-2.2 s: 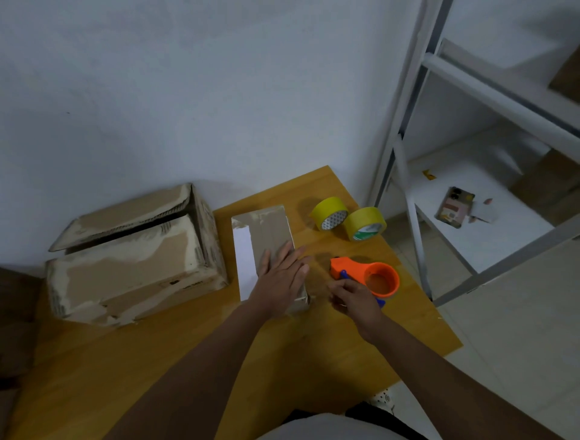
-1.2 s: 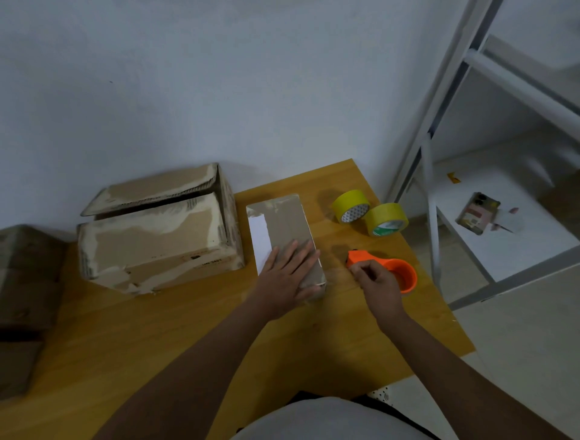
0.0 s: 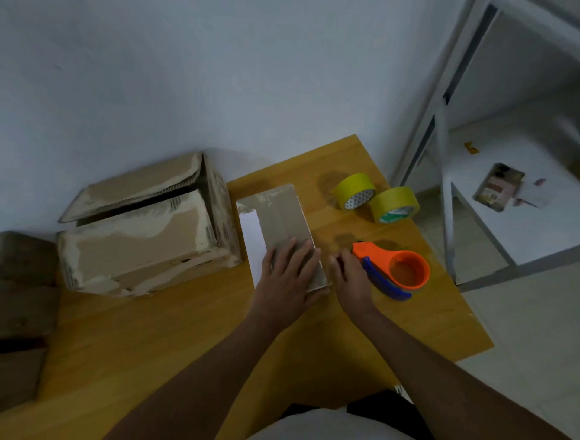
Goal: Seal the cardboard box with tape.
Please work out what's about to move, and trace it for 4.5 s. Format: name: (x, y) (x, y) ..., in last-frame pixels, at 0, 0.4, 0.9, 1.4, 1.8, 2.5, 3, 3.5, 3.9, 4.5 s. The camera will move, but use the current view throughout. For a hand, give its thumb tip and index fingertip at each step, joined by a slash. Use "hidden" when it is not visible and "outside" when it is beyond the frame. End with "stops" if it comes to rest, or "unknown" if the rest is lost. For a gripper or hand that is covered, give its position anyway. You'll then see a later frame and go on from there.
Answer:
left hand: (326, 289)/(314, 252) (324, 288)/(314, 251) (322, 291)/(312, 252) (324, 292)/(312, 253) (322, 293)/(313, 254) (239, 304)/(258, 307) (242, 303)/(251, 310) (254, 292)/(260, 296) (257, 290)/(262, 291) (258, 304)/(253, 284)
right hand: (331, 258)/(334, 270) (316, 263)/(321, 266) (319, 279)/(319, 259) (319, 281)/(319, 264) (316, 277)/(318, 255) (265, 305)/(256, 275) (267, 305)/(255, 273) stops

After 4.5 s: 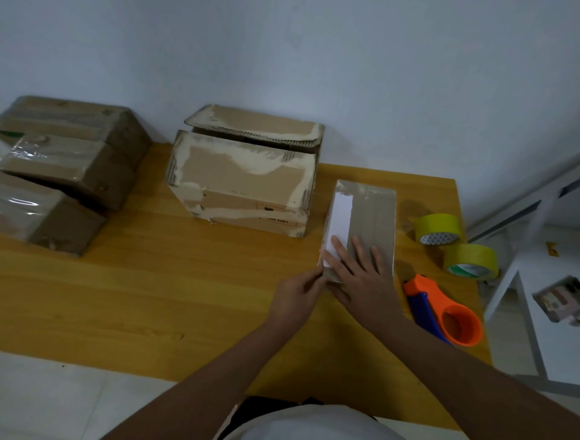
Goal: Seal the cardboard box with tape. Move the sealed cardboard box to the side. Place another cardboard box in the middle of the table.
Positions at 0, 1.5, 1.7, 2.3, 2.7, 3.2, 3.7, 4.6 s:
small cardboard box with white label: (361, 233) (375, 278) (366, 271) (388, 182) (418, 170) (428, 177) stops
large worn cardboard box: (246, 171) (246, 171) (246, 171) (246, 171) (246, 171) (246, 171) (260, 182) (308, 250)
left hand: (323, 278)/(324, 259) (331, 246)/(335, 227) (314, 250)/(316, 235) (340, 164)/(351, 156) (391, 172)/(394, 167) (277, 164)/(290, 154) (196, 182)/(183, 179) (267, 282)/(263, 231)
right hand: (329, 283)/(328, 249) (401, 305)/(425, 297) (409, 295)/(424, 286) (458, 132)/(454, 134) (466, 153)/(482, 154) (360, 176)/(371, 163) (318, 202)/(317, 208) (340, 219)/(350, 198)

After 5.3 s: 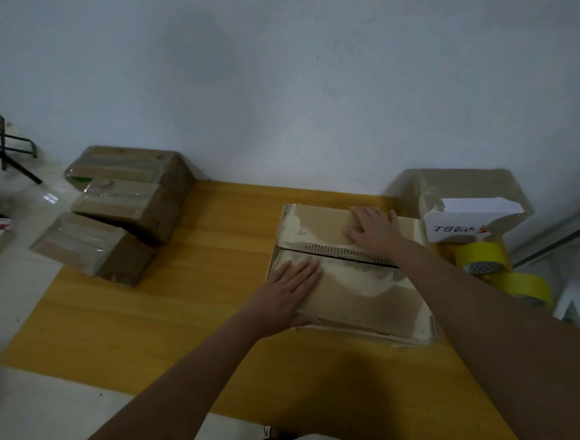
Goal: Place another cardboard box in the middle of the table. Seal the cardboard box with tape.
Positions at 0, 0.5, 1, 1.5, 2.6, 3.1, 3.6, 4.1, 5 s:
large worn cardboard box: (353, 270) (349, 288) (351, 294) stops
orange and blue tape dispenser: hidden hidden hidden (497, 344) (362, 271) (339, 269) (314, 264) (320, 261) (324, 261)
left hand: (318, 317)/(319, 267) (312, 339)/(311, 276) (306, 344)/(300, 270) (309, 341)/(305, 267) (309, 337)/(306, 269) (276, 266)/(274, 249) (271, 264)/(274, 255) (274, 261)/(275, 254) (284, 252)/(291, 254)
right hand: (344, 226)/(352, 207) (341, 249)/(351, 224) (345, 257)/(351, 227) (488, 345)/(513, 339) (370, 244)/(373, 264) (337, 240)/(361, 266) (305, 235)/(336, 254) (314, 231)/(339, 253) (317, 233)/(336, 253)

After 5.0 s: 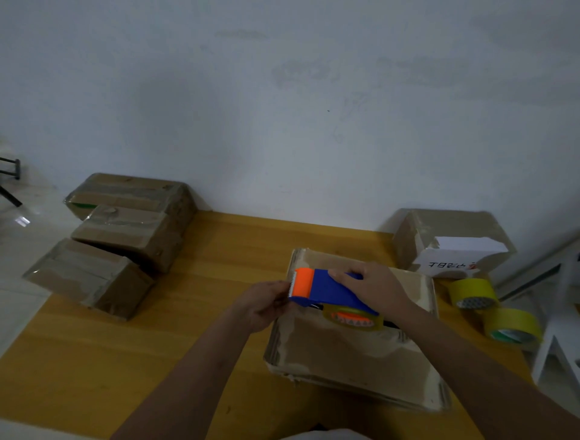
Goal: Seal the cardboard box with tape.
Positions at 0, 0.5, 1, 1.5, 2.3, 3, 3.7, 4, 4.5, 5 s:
large worn cardboard box: (357, 327) (357, 327) (357, 327) (357, 327) (357, 327) (359, 329) (372, 366) (381, 379) (385, 381) (377, 378)
orange and blue tape dispenser: (337, 295) (330, 294) (348, 298) (356, 301) (350, 300) (353, 300) (361, 335) (371, 352) (377, 360) (367, 353)
left hand: (295, 285)/(300, 287) (287, 282)/(293, 287) (243, 281)/(244, 286) (252, 283)/(251, 289) (282, 306)/(267, 293) (323, 255)/(329, 255) (316, 284)/(345, 286) (319, 296)/(345, 298) (320, 303)/(333, 278) (296, 295)/(300, 281)
right hand: (331, 268)/(347, 287) (319, 275)/(332, 279) (338, 280)/(355, 289) (348, 281)/(363, 289) (342, 279)/(359, 288) (340, 281)/(364, 292) (343, 316)/(371, 323) (352, 336)/(382, 338) (358, 343)/(390, 347) (347, 330)/(375, 338)

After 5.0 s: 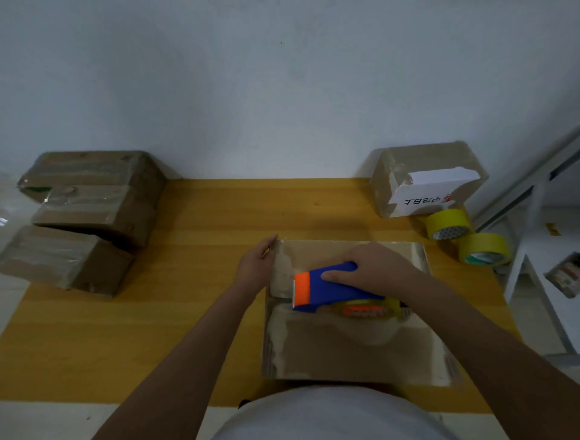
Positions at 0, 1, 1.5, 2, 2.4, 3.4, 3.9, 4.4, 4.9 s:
large worn cardboard box: (356, 312) (310, 302) (318, 303) (324, 303) (326, 304) (337, 309) (352, 311) (335, 280) (334, 249)
orange and blue tape dispenser: (343, 290) (306, 280) (320, 287) (349, 296) (348, 296) (351, 298) (407, 315) (383, 281) (371, 259)
left hand: (273, 248)/(276, 235) (285, 227)/(310, 221) (285, 231)/(310, 224) (289, 232)/(311, 226) (276, 243)/(283, 220) (267, 293)/(253, 269) (271, 292)/(258, 267) (272, 248)/(263, 226) (271, 233)/(257, 206)
right hand: (320, 272)/(350, 276) (294, 260)/(319, 273) (310, 270)/(334, 279) (335, 279)/(361, 289) (329, 281)/(358, 289) (341, 275)/(342, 283) (400, 301)/(391, 293) (374, 260)/(370, 250) (364, 240)/(368, 240)

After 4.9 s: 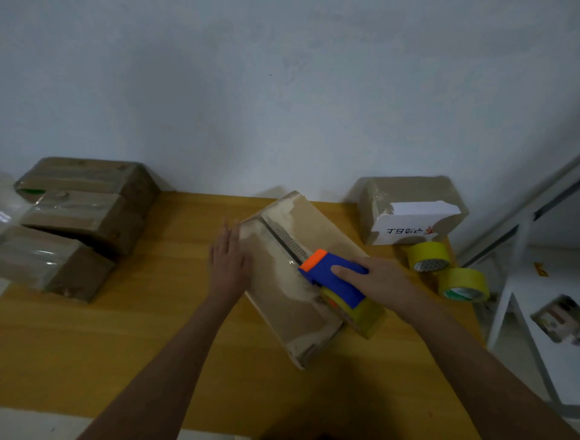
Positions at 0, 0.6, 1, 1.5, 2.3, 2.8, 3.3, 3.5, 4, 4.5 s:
large worn cardboard box: (304, 272) (296, 274) (296, 259) (292, 259) (302, 243) (314, 230) (313, 231) (312, 232) (321, 237) (323, 244)
orange and blue tape dispenser: (340, 285) (343, 284) (334, 273) (329, 276) (333, 260) (341, 245) (340, 244) (344, 245) (352, 248) (348, 249)
left hand: (248, 251)/(236, 224) (288, 292)/(258, 274) (284, 269)/(262, 255) (334, 335)/(287, 278) (332, 297)/(284, 258) (338, 283)/(299, 252) (337, 278)/(298, 247) (334, 280)/(297, 247) (330, 267)/(298, 234) (340, 241)/(331, 226)
right hand: (332, 265)/(340, 266) (335, 261)/(357, 241) (329, 245)/(358, 236) (320, 249)/(347, 242) (325, 233)/(337, 244) (333, 219)/(337, 234) (333, 226)/(335, 240) (338, 229)/(338, 243) (347, 232)/(347, 245) (351, 231)/(339, 242)

